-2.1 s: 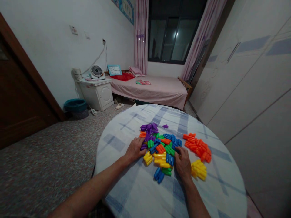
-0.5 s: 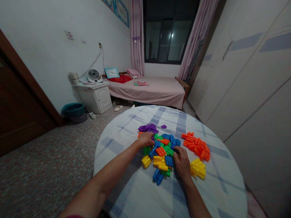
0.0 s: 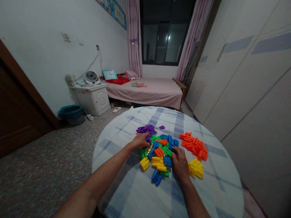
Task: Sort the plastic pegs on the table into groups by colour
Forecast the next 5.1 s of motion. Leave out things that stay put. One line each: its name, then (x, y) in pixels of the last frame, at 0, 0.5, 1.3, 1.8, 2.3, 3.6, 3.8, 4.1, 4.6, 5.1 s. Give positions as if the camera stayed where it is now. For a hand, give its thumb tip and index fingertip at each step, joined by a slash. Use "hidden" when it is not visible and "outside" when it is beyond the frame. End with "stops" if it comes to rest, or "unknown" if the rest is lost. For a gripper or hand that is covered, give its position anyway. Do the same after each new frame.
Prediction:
purple peg: (148, 139) (142, 125) (146, 121) stops
orange peg: (139, 134) (139, 134) (142, 139) (162, 138) (166, 141) (159, 148) (159, 148) (156, 147) (166, 139) (194, 141)
orange peg: (163, 142) (163, 142) (163, 142) (163, 142) (167, 143) (164, 147) (164, 147) (159, 149) (169, 141) (195, 142)
left hand: (149, 144)/(150, 139) (147, 127)/(145, 127) (141, 140)/(142, 139) (163, 142)/(164, 137) (163, 143)/(166, 140) (159, 154)/(162, 141) (147, 141)/(149, 138) (141, 140)/(143, 139) stops
right hand: (173, 153)/(171, 148) (173, 153)/(172, 149) (173, 153)/(172, 148) (174, 153)/(171, 148) (174, 153)/(171, 148) (166, 155)/(167, 145) (161, 155)/(161, 142) (158, 154)/(153, 143) (168, 143)/(164, 137) (192, 140)/(192, 134)

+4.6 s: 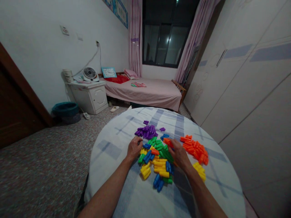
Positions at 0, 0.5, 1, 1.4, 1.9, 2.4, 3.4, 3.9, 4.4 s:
orange peg: (167, 142) (196, 145) hidden hidden hidden hidden hidden hidden hidden
orange peg: (170, 144) (196, 146) hidden hidden hidden hidden hidden hidden hidden
bunch of blue pegs: (165, 136) (165, 136) (165, 136) (165, 136) (165, 136) (165, 136) (165, 136) (165, 136) (176, 144)
left hand: (141, 142)/(143, 142) (141, 142)/(144, 142) (149, 150)/(150, 146) (148, 149)/(149, 148) (149, 149)/(149, 147) (153, 149)/(154, 144) (160, 145)/(160, 142) (158, 150)/(160, 146) (172, 152)/(169, 137)
right hand: (170, 147)/(165, 140) (193, 144)/(193, 137) (172, 155)/(172, 149) (174, 154)/(172, 149) (174, 154)/(172, 149) (175, 154)/(172, 149) (175, 155)/(172, 149) (176, 155)/(173, 149) (177, 153)/(180, 147)

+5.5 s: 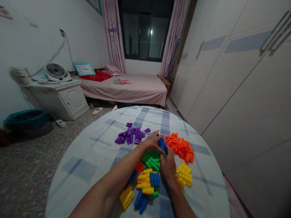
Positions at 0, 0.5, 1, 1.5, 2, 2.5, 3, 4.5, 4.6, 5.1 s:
bunch of blue pegs: (162, 144) (164, 143) (163, 142) (157, 134) (103, 154) (90, 168) stops
small bunch of blue pegs: (128, 180) (128, 180) (128, 180) (128, 180) (128, 180) (128, 180) hidden (129, 179) (131, 178) (96, 147)
left hand: (163, 155)/(164, 136) (167, 152)/(165, 139) (166, 148)/(165, 140) (155, 140)/(158, 131) (106, 156)/(107, 146) (118, 147)/(118, 140) (152, 144)/(153, 144) (130, 184)/(132, 170) (131, 184)/(133, 170) (100, 147)/(96, 142)
right hand: (163, 155)/(166, 146) (164, 155)/(167, 146) (163, 155)/(165, 146) (163, 155)/(165, 146) (163, 156)/(162, 147) (162, 156)/(161, 148) (163, 157)/(161, 149) (162, 157)/(159, 150) stops

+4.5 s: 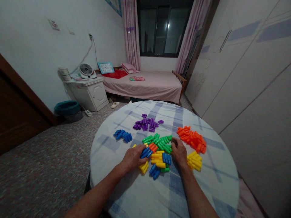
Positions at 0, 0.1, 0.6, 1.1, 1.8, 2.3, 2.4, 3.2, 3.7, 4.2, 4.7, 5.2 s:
orange peg: (153, 148) (153, 148) (153, 148) (153, 148) (151, 142) (188, 134) (186, 137) hidden hidden hidden hidden hidden
small bunch of blue pegs: (146, 153) (147, 152) (121, 127) (119, 129) stops
blue peg: (166, 159) (166, 159) (166, 159) (166, 159) (166, 159) (166, 159) (166, 159) (166, 159) (166, 159) (166, 159) (172, 163) (171, 160)
left hand: (146, 158)/(147, 149) (147, 158)/(149, 149) (123, 129)/(119, 125) (121, 128)/(118, 125) (115, 127)/(117, 127) (114, 127)/(117, 127) (114, 127)/(116, 126) (172, 165)/(173, 158) (161, 155)/(163, 152) (155, 163)/(158, 160) (175, 166)/(172, 156) (172, 165)/(173, 156)
right hand: (174, 143)/(172, 139) (174, 143)/(171, 139) (174, 143)/(171, 139) (166, 142)/(164, 137) (154, 146)/(152, 144) (189, 134)/(187, 133) (187, 136)/(186, 137) (173, 145)/(170, 142) stops

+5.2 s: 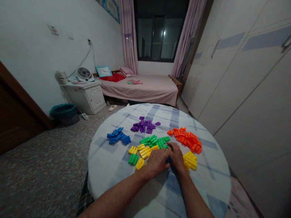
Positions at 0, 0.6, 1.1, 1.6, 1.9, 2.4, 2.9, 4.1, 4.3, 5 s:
blue peg: (167, 160) (120, 137) (122, 134) hidden hidden hidden hidden hidden hidden hidden
bunch of yellow pegs: (149, 151) (149, 151) (149, 151) (145, 152) (142, 150) (142, 150) (174, 140) (188, 158) stops
small bunch of yellow pegs: hidden hidden hidden hidden hidden hidden (163, 157) (166, 156) (171, 156) (175, 156)
left hand: (169, 164)/(169, 156) (121, 136)/(122, 133) (124, 138)/(125, 134) (129, 143)/(132, 140) stops
right hand: (169, 147)/(166, 144) (169, 147)/(166, 144) (164, 149)/(162, 143) (146, 159)/(143, 149) (146, 156)/(143, 148) (146, 153)/(143, 149) (176, 145)/(175, 137) (165, 156)/(165, 150) (170, 157)/(168, 151) (140, 169)/(137, 160)

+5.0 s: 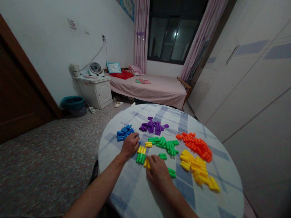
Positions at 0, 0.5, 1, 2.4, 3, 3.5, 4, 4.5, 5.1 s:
yellow peg: (147, 163) (158, 166) hidden (158, 163) (158, 164) (163, 158) (199, 160) (197, 164) (198, 171)
yellow peg: (149, 145) (147, 145) hidden (157, 143) hidden hidden hidden hidden hidden
yellow peg: (142, 150) (142, 150) (141, 147) (156, 144) hidden hidden hidden hidden hidden
right hand: (149, 169)/(146, 160) (150, 149)/(146, 143) (140, 150)/(142, 144) (153, 145)/(153, 141) (159, 167)/(157, 162) (164, 159)/(162, 154) (199, 158)/(199, 155) (197, 158)/(200, 154) (208, 166)/(204, 161)

